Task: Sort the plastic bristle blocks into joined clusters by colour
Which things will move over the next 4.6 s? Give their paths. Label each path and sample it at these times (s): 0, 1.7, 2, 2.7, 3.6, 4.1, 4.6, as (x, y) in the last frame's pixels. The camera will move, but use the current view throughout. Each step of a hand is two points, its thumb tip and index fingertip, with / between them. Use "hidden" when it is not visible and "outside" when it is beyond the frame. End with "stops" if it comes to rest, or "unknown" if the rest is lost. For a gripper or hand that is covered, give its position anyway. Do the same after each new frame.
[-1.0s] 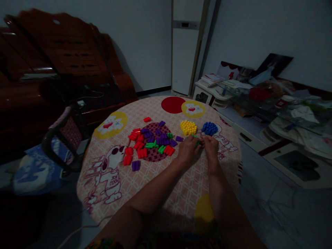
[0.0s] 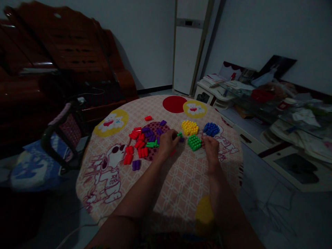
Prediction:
green bristle block: (156, 144) (156, 144) (165, 142) (184, 137) hidden hidden hidden
green bristle block: (150, 145) (150, 145) (150, 145) (150, 145) (152, 145) (153, 145) (187, 145)
left hand: (177, 138)/(177, 137) (154, 137)/(156, 136) (158, 145)/(159, 141) (184, 140)/(185, 136) (164, 136)/(165, 135) (150, 147)/(150, 144) (183, 147)/(186, 145)

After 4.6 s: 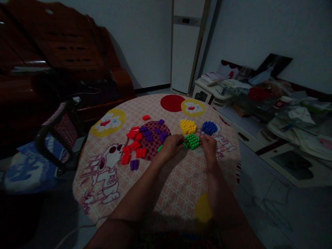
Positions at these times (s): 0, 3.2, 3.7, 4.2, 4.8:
green bristle block: (159, 149) (185, 146) (185, 146) hidden hidden
left hand: (182, 146)/(185, 143) (185, 152)/(185, 145) (184, 150)/(183, 145) (171, 136)/(168, 133) (163, 135)/(164, 131)

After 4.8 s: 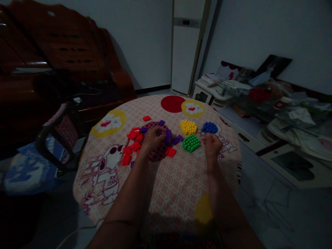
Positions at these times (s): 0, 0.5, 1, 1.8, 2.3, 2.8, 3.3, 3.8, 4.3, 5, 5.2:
purple bristle block: hidden (181, 142) (185, 143) (217, 140) stops
purple bristle block: hidden (178, 146) (181, 153) (181, 153) (192, 151) (191, 150) (216, 142) stops
purple bristle block: hidden hidden hidden (144, 129) (144, 129) (144, 129) (144, 129) (144, 129) (144, 129) (150, 135) (152, 137)
left hand: (163, 135)/(164, 132) (177, 141)/(179, 135) (182, 151)/(186, 142) (192, 156)/(193, 150) (192, 152)/(191, 144) (190, 149)/(191, 141) (187, 142)/(187, 140) (162, 129)/(163, 128) (159, 134)/(160, 132) (147, 135)/(151, 130) (152, 135)/(151, 131)
right hand: (207, 134)/(204, 137) (186, 137)/(185, 142) (186, 140)/(188, 143) (218, 142)/(218, 142) (220, 140)/(220, 137) (192, 149)/(193, 149) (218, 141)/(219, 144) (216, 142)/(217, 144) stops

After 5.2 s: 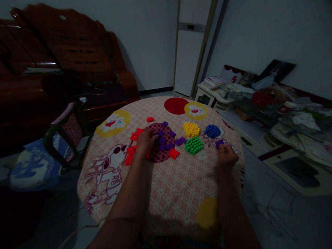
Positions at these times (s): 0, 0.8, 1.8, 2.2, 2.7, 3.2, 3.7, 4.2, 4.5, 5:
purple bristle block: (155, 138) (184, 139) (228, 144) (223, 143) (223, 145) hidden hidden hidden hidden hidden
purple bristle block: hidden hidden hidden hidden (160, 139) (171, 140) (196, 150) (212, 146) (215, 144) (217, 143)
left hand: (155, 136)/(154, 132) (180, 139)/(181, 134) (185, 140)/(185, 139) (181, 138)/(181, 136) (157, 136)/(156, 136) (171, 139)/(172, 137) (193, 151)/(194, 148) (190, 147)/(192, 146) (188, 145)/(189, 144) (174, 136)/(175, 136)
right hand: (221, 145)/(219, 148) (207, 145)/(205, 144) (227, 144)/(229, 145) (223, 145)/(225, 145) (229, 147)/(229, 145) (219, 144)/(217, 144) (199, 151)/(199, 150) (214, 148)/(214, 148) (216, 146)/(216, 147) (217, 145)/(219, 148)

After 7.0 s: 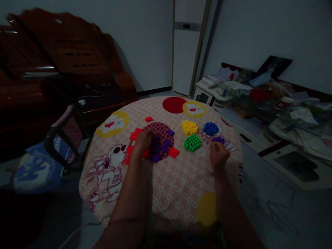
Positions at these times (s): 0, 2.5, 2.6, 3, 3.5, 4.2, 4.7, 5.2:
purple bristle block: hidden hidden hidden hidden (176, 141) (212, 141) (216, 145) (216, 144)
left hand: (152, 136)/(157, 135) (156, 134)/(156, 133) (154, 137)/(154, 136) (157, 143)/(157, 141) (176, 138)/(173, 139) (183, 138)/(181, 140) (159, 131)/(157, 133) (163, 148)/(163, 146)
right hand: (213, 143)/(211, 145) (224, 148)/(222, 145) unknown

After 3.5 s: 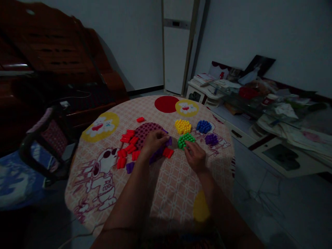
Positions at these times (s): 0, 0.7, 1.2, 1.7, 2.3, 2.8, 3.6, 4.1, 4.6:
purple bristle block: (169, 141) (205, 139) (209, 142) (209, 142) hidden hidden hidden hidden hidden
purple bristle block: hidden hidden hidden (160, 149) (178, 147) (199, 146) (211, 144) hidden hidden
left hand: (169, 138)/(166, 139) (176, 138)/(174, 139) (151, 132)/(150, 134) (156, 149)/(157, 147) (177, 146)/(176, 145) (188, 148)/(187, 147) (166, 136)/(166, 137) (149, 146)/(149, 146) (162, 146)/(168, 139)
right hand: (186, 148)/(183, 143) (209, 142)/(206, 140) (213, 145)/(210, 143) (213, 143)/(210, 141) (188, 148)/(187, 147) (201, 148)/(201, 146) (217, 148)/(217, 145) (218, 147)/(218, 145) (220, 148)/(219, 145)

